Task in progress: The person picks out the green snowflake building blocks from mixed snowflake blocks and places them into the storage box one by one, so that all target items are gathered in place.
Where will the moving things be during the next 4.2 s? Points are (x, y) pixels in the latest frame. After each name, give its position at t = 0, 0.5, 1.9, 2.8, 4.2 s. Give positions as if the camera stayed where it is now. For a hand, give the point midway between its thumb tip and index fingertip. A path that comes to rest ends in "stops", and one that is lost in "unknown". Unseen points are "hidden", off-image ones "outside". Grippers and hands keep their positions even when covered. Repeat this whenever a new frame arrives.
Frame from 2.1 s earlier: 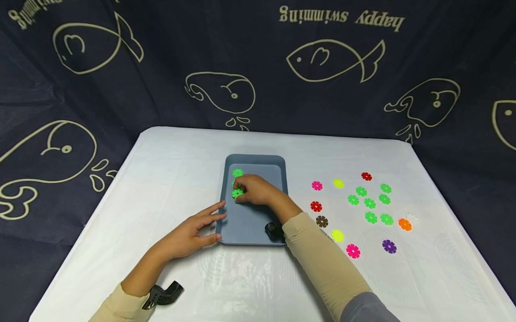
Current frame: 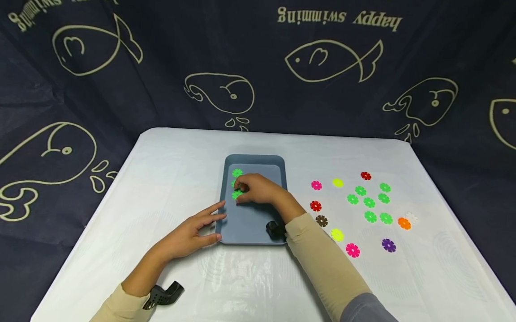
right hand: (235, 197) (240, 191) (324, 190) (355, 199) (353, 201)

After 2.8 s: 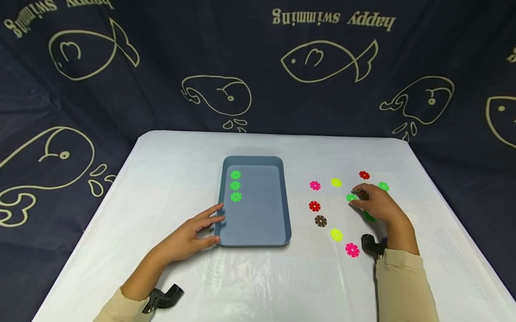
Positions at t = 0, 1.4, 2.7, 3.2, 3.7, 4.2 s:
green snowflake block: (352, 199) (352, 198) (341, 190) (331, 189) (317, 191) (306, 191)
right hand: (353, 199) (352, 200) (342, 191) (331, 191) (317, 193) (305, 193)

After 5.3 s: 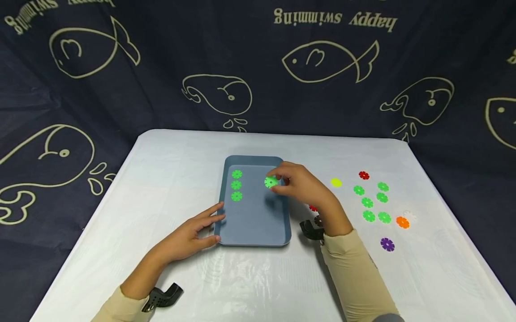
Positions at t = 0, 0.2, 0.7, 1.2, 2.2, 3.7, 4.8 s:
green snowflake block: (271, 182) (263, 183) (247, 188) (239, 190) (235, 208) stops
right hand: (269, 186) (262, 187) (246, 189) (236, 194) (232, 211) (233, 210) (241, 203)

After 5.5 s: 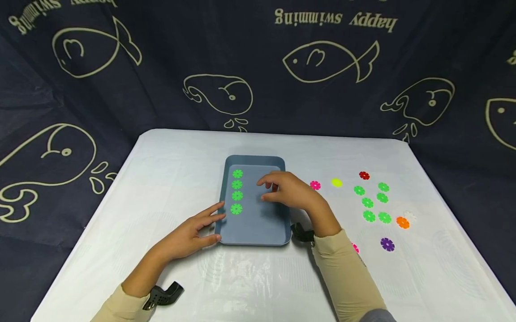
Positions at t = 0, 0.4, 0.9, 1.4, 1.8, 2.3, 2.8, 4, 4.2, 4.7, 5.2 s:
right hand: (260, 194) (275, 190) (296, 186) (319, 183) (333, 183) (350, 186) (362, 189) (358, 193) stops

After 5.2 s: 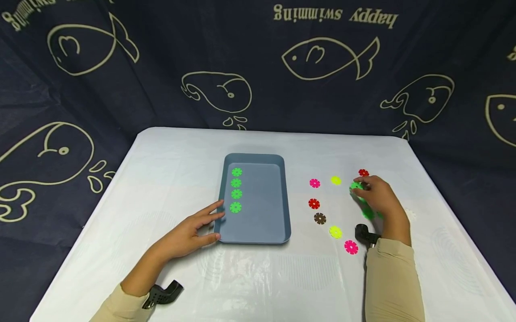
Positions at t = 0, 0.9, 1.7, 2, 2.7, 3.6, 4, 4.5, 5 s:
green snowflake block: (356, 186) (337, 180) (323, 178) (313, 179) (288, 187) (258, 211) (248, 221) (242, 225) (236, 227)
right hand: (355, 187) (337, 182) (321, 180) (310, 181) (285, 191) (254, 216) (244, 226) (239, 229) (232, 232)

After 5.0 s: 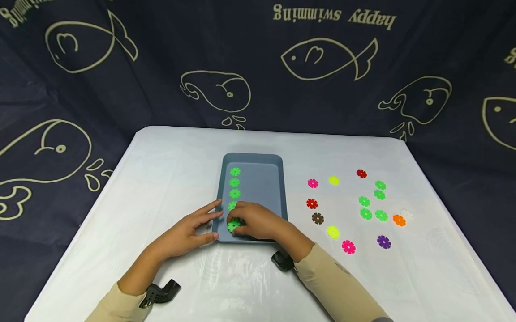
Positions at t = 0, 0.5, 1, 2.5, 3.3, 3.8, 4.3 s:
right hand: (229, 231) (228, 231) (228, 230) (310, 201) (365, 199) stops

